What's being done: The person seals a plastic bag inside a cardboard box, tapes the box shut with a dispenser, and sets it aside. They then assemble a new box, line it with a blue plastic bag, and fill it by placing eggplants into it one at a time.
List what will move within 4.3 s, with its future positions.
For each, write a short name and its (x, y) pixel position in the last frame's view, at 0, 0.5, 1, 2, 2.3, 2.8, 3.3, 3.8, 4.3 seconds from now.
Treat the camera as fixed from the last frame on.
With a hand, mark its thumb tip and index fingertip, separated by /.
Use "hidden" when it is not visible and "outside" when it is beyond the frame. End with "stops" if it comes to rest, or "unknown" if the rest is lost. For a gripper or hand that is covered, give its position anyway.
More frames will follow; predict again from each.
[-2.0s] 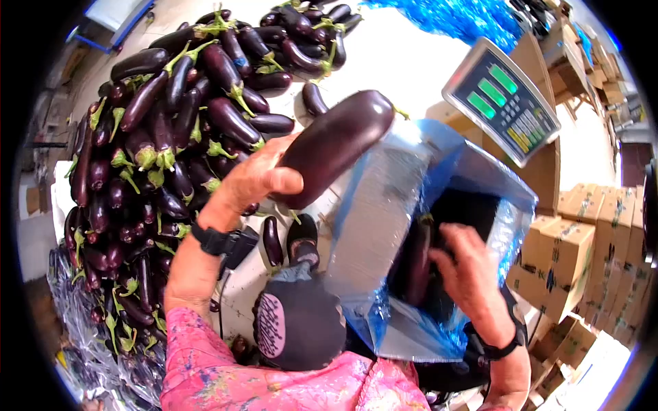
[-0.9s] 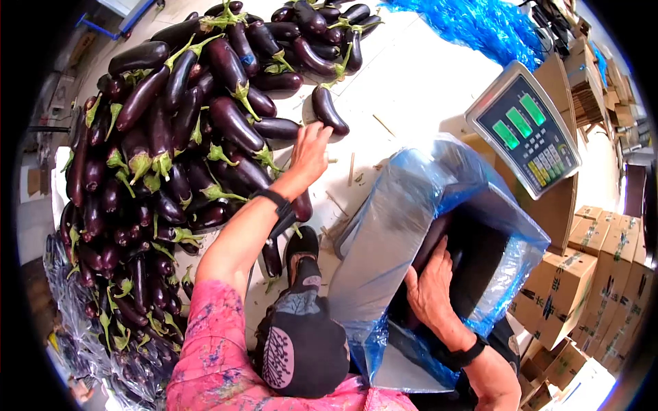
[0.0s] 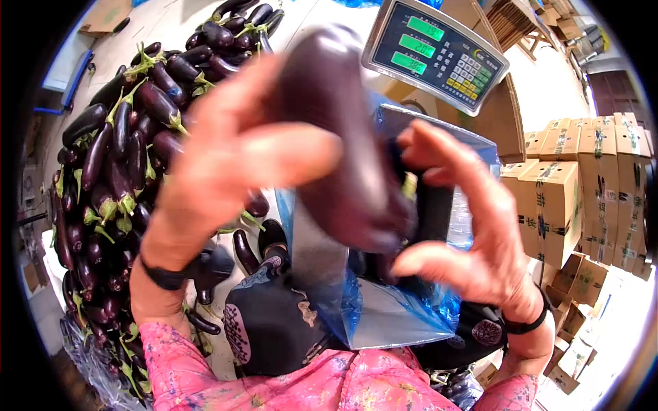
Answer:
curved dark purple eggplant: (339, 144) (397, 183) (402, 179) (401, 207) stops
plump long-stemmed eggplant: (255, 201) (255, 201) (255, 201) (238, 179) (356, 271) (413, 275) (409, 274) (411, 271) (405, 275)
left hand: (288, 119)/(328, 76) (285, 164)/(295, 151) (251, 191)/(251, 181) (218, 146)/(207, 127) (397, 190)/(393, 162) (440, 266)/(432, 228) (433, 259)/(429, 228) (432, 253)/(430, 226) (430, 265)/(429, 235)
right hand: (393, 270)/(419, 126) (381, 208)/(413, 182) (388, 191)/(417, 178) (391, 358)/(390, 315) (399, 349)/(393, 325) (393, 351)/(391, 336) (449, 299)/(471, 289) (466, 294)/(470, 288) (490, 286)/(498, 275)

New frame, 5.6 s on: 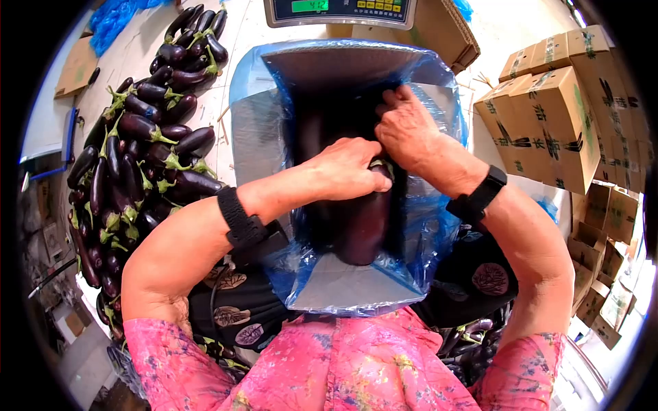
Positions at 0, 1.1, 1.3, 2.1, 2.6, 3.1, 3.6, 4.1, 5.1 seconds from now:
plump long-stemmed eggplant: (364, 218) (370, 214) (366, 215) (317, 224) (320, 220) (325, 218) (329, 226) stops
long purple eggplant with green stem: (158, 154) (158, 154) (158, 154) (158, 154) (158, 154) (158, 154) (156, 164) (221, 190) (378, 215)
left hand: (381, 183)/(376, 166) (380, 192)/(378, 163) (382, 186)/(376, 169) (275, 200)/(297, 155) (202, 184)/(210, 161) (189, 200)/(189, 199) (156, 163)/(147, 147) (148, 160)/(173, 129) (329, 182)/(326, 166)
right hand: (390, 141)/(394, 138) (383, 143)/(387, 140) (383, 143)/(385, 141) (302, 250)/(328, 200) (300, 228)/(332, 199) (300, 228)/(327, 200) (333, 243)/(346, 219) (248, 252)/(258, 158) (364, 198)/(389, 149)

